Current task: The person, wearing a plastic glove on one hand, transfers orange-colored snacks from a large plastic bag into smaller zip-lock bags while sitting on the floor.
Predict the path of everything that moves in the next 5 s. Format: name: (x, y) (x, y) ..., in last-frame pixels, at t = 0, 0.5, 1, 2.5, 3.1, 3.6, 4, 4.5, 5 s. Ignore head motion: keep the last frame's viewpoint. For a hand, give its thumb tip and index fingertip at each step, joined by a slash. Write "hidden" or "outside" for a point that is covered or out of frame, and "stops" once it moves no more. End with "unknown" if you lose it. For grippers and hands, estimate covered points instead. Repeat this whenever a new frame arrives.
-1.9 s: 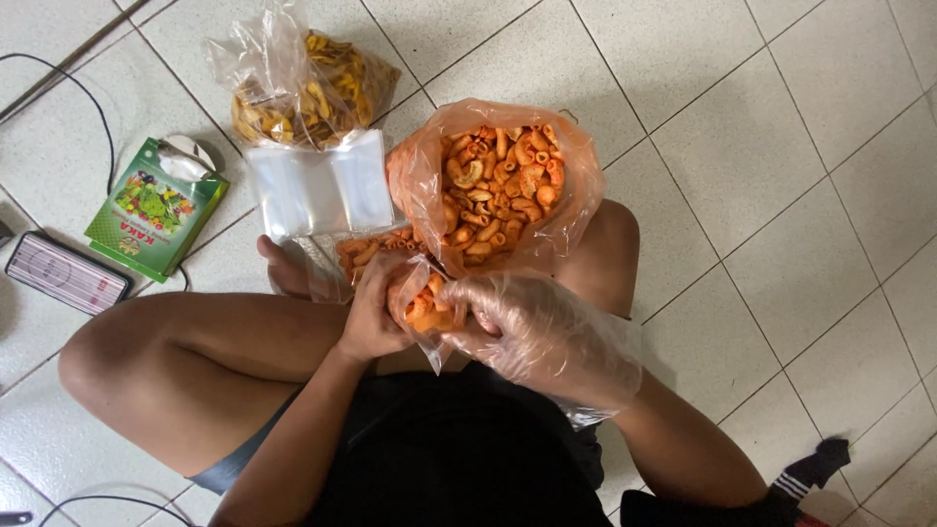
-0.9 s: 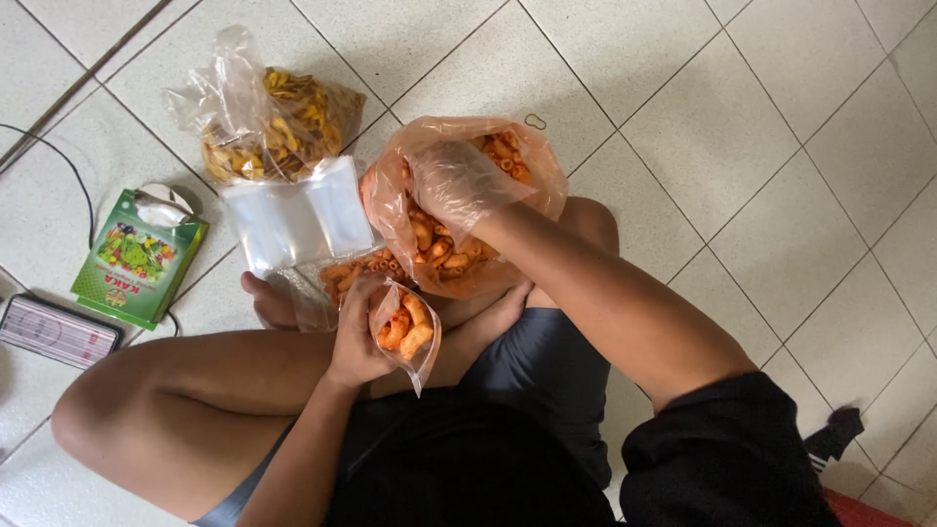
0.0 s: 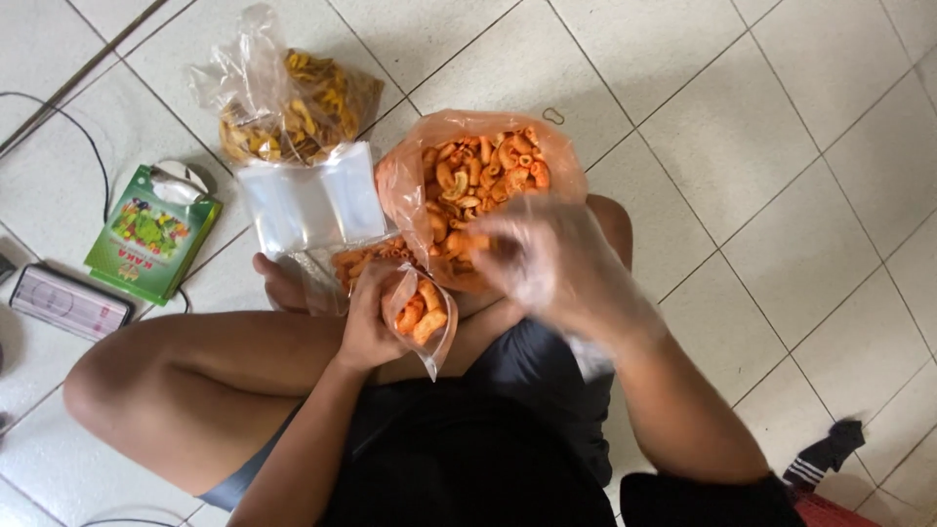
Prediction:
small zip-lock bag of orange snacks: (422, 313) (405, 307) (398, 301) (448, 309) (479, 294) (466, 287) (453, 285) (433, 227) (428, 259)
left hand: (436, 333)/(403, 270) (432, 324)/(402, 270) (428, 320)/(397, 265) (403, 254)/(433, 217) (450, 199)/(452, 195) (485, 231)/(490, 207) (463, 211)/(467, 198) (463, 226)/(444, 220) (470, 249)/(462, 223)
right hand: (472, 259)/(463, 244) (405, 309)/(428, 309) (392, 316)/(412, 316) (603, 275)/(557, 220) (637, 248)/(555, 143) (693, 203)/(588, 98) (576, 180)/(562, 188) (535, 195)/(529, 177) (505, 220)/(496, 219)

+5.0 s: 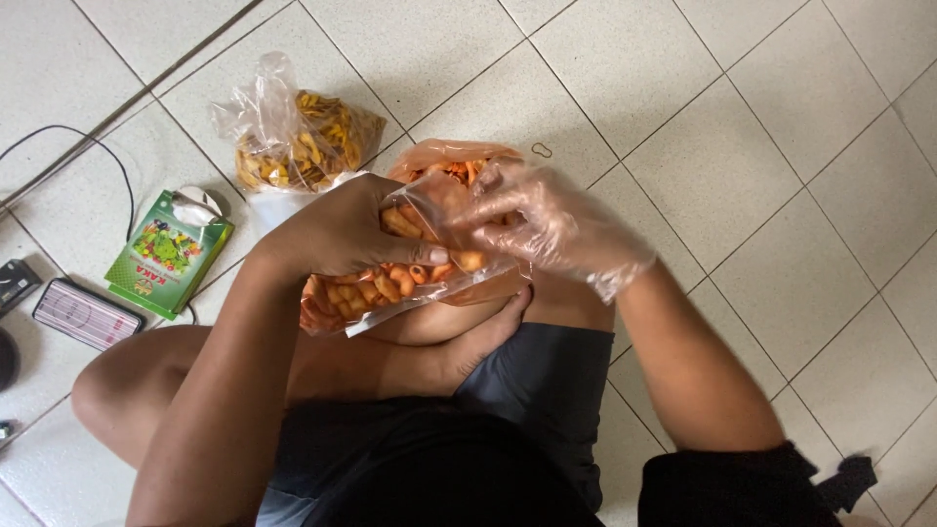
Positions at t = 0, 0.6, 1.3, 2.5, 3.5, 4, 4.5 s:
small zip-lock bag of orange snacks: (407, 266) (400, 267) (397, 254) (404, 265) (394, 264) (406, 287) (419, 296)
left hand: (444, 257)/(440, 236) (464, 251)/(455, 223) (403, 237)/(409, 214) (443, 209)/(451, 202) (370, 212)/(404, 203) (403, 219)/(436, 225) (405, 370)/(430, 259)
right hand: (478, 233)/(469, 232) (452, 257)/(463, 238) (472, 190)/(460, 176) (441, 275)/(460, 257) (514, 197)/(515, 184) (455, 272)/(422, 247) (471, 277)/(461, 283)

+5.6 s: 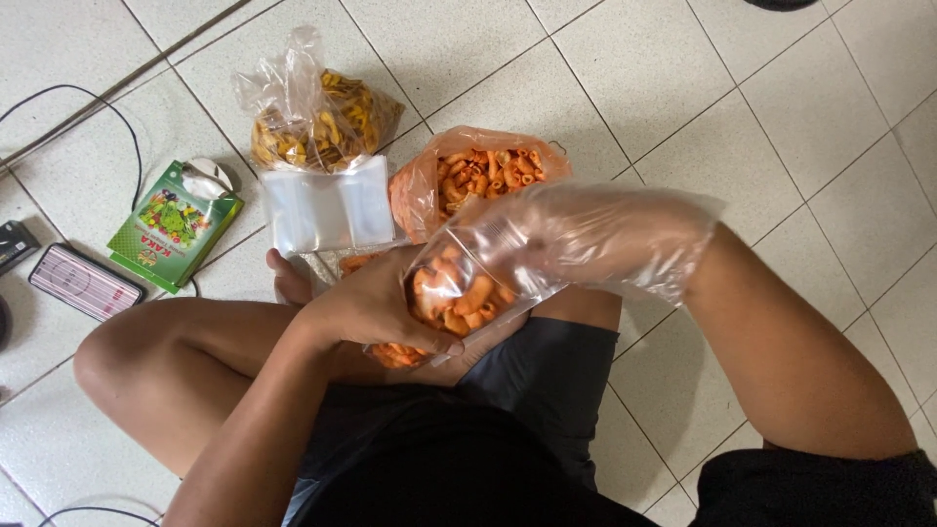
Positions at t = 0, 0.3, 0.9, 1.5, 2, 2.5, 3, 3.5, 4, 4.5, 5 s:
small zip-lock bag of orange snacks: (457, 285) (460, 280) (464, 256) (453, 260) (452, 274) (463, 276) (470, 281) (461, 286) (417, 263) (407, 301) (414, 340)
left hand: (450, 353)/(477, 274) (450, 351)/(471, 272) (471, 330)/(484, 253) (465, 242)/(456, 194) (481, 215)/(461, 202) (474, 210)/(449, 193) (476, 281)/(463, 231) (477, 342)/(480, 250) (438, 321)/(427, 245) (423, 347)/(416, 274) (434, 405)/(436, 270)
right hand: (492, 270)/(450, 275) (508, 249)/(471, 247) (576, 176)/(542, 169) (483, 207)/(485, 223) (497, 215)/(509, 227) (505, 228)/(515, 229) (514, 217)/(525, 216) (529, 262)/(570, 204) (468, 260)/(492, 227) (447, 328)/(427, 316) (467, 383)/(432, 376)

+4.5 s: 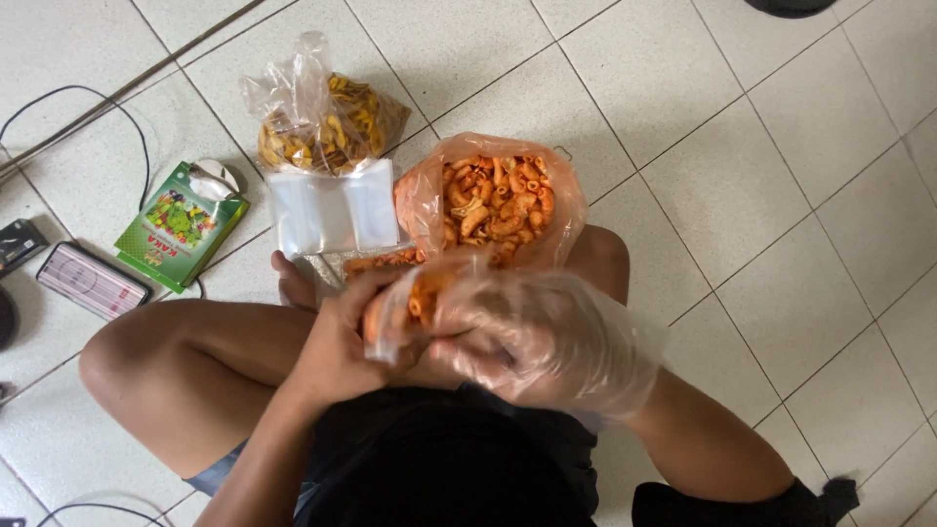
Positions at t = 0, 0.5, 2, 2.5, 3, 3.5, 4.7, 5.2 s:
small zip-lock bag of orange snacks: (410, 305) (416, 343) (413, 343) (427, 343) (428, 307) (441, 293) (459, 295) (459, 297)
left hand: (425, 350)/(419, 277) (434, 409)/(440, 274) (442, 366)/(398, 270) (443, 353)/(407, 275) (468, 352)/(435, 232) (454, 336)/(435, 215) (428, 307)/(461, 269) (469, 262)/(452, 228)
right hand: (449, 332)/(429, 320) (468, 387)/(433, 380) (504, 228)/(497, 223) (508, 307)/(511, 292) (468, 373)/(456, 355) (448, 320)/(467, 323) (527, 233)/(518, 257) (539, 240)/(528, 266)

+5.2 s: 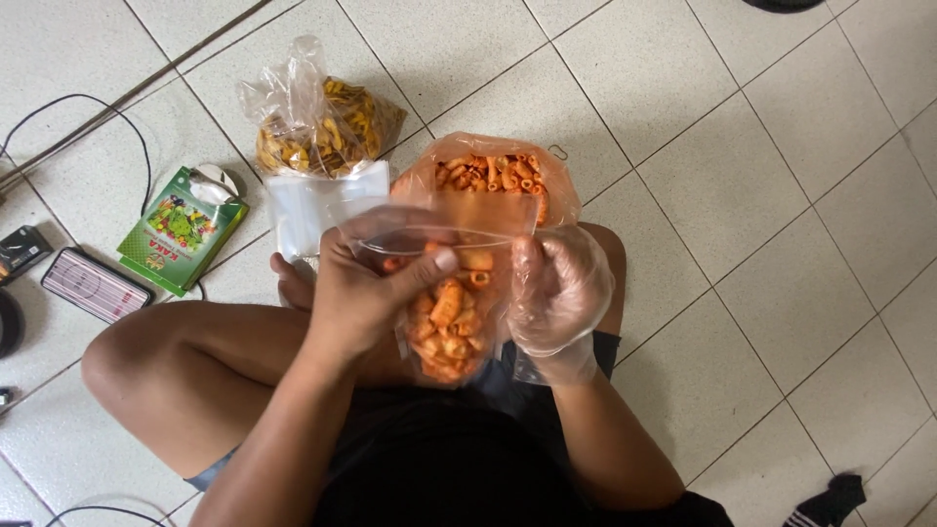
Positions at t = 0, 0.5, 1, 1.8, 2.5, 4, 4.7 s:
small zip-lock bag of orange snacks: (451, 293) (440, 311) (441, 302) (461, 304) (467, 305) (431, 258) (465, 242)
left hand: (460, 258)/(443, 225) (469, 257)/(455, 248) (438, 235)/(416, 221) (471, 247)/(445, 246) (484, 226)/(490, 223) (425, 182)/(413, 177) (397, 249)/(406, 251)
right hand: (528, 235)/(519, 261) (439, 271)/(447, 250) (503, 234)/(516, 238) (495, 253)/(492, 258) (491, 238)/(497, 251) (479, 268)/(481, 270) (521, 239)/(504, 265)

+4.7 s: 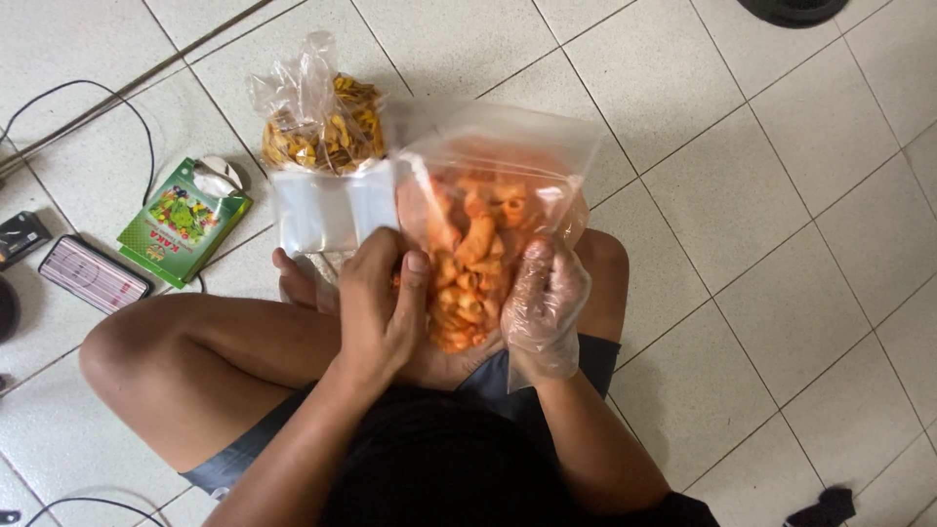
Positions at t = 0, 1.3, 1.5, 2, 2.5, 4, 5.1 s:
small zip-lock bag of orange snacks: (476, 242) (465, 347) (465, 368) (417, 370) (385, 332) (378, 362) (427, 284)
left hand: (409, 247)/(416, 249) (393, 340)/(402, 323) (391, 346)/(402, 323) (399, 334)/(353, 289) (409, 328)/(343, 265) (397, 384)/(373, 291) (412, 331)/(378, 245)
right hand: (533, 240)/(513, 266) (478, 312)/(488, 276) (484, 325)/(496, 291) (446, 374)/(464, 320) (442, 354)/(445, 330) (524, 235)/(542, 205) (543, 252)/(523, 211)

